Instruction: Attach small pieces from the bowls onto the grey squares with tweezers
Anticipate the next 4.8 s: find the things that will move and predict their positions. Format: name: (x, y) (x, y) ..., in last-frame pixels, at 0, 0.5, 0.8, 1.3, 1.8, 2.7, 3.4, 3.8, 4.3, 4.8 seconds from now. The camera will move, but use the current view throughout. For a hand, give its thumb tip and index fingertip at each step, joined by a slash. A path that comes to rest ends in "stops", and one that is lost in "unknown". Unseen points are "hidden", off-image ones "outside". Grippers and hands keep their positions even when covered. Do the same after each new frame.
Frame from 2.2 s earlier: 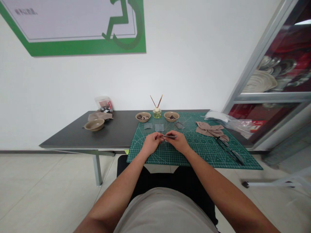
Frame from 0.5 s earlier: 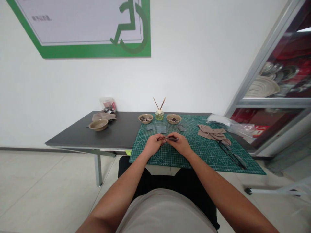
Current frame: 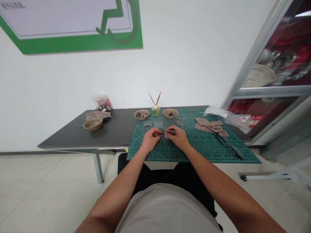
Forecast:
grey-brown sandpaper square: (171, 132) (170, 132) (169, 134) (168, 134) (168, 133) (168, 134) (168, 134) (168, 134) (170, 132) (164, 135)
right hand: (166, 133)/(167, 132) (166, 134)/(167, 133) (165, 135)/(165, 134) (164, 136)/(163, 134) (164, 136)/(164, 135) (164, 137)/(164, 135) (164, 136)/(163, 135) (164, 137)/(164, 135) (165, 133)/(166, 133) (165, 136)/(160, 132)

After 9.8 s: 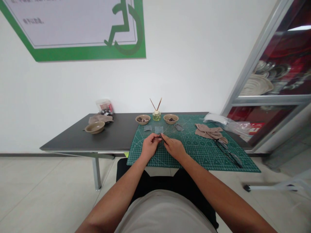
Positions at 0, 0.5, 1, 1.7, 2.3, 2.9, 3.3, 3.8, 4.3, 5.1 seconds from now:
right hand: (165, 143)/(161, 134) (164, 143)/(160, 134) (164, 143)/(160, 134) (166, 139)/(168, 131) (168, 141)/(166, 138) (166, 143)/(165, 144) stops

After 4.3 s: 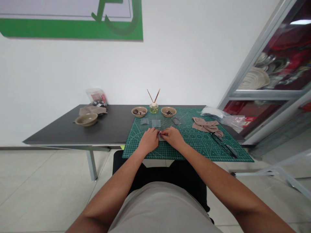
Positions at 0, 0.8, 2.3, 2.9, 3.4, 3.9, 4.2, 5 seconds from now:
grey-brown sandpaper square: (161, 136) (161, 136) (160, 136) (161, 135) (162, 134) (163, 135) (162, 134) (187, 115)
right hand: (162, 134)/(160, 136) (162, 136)/(160, 138) (161, 135)/(159, 137) (161, 137)/(158, 135) (161, 137)/(163, 131) (161, 138)/(162, 132) (161, 138)/(162, 132) (189, 115)/(189, 113)

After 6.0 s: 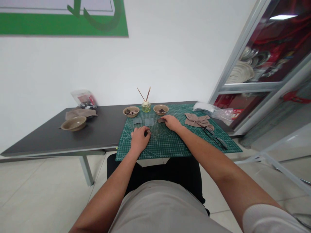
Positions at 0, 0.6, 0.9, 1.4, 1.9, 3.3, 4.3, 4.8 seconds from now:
light grey sandpaper square: (149, 122) (149, 122) (149, 122) (149, 122) (149, 122) (158, 125) stops
right hand: (165, 121)/(160, 118) (161, 123)/(160, 119) (162, 121)/(162, 119) (157, 125)/(161, 117) (147, 126)/(147, 121) (160, 125)/(162, 123) (158, 126)/(157, 125) (157, 126)/(156, 125)

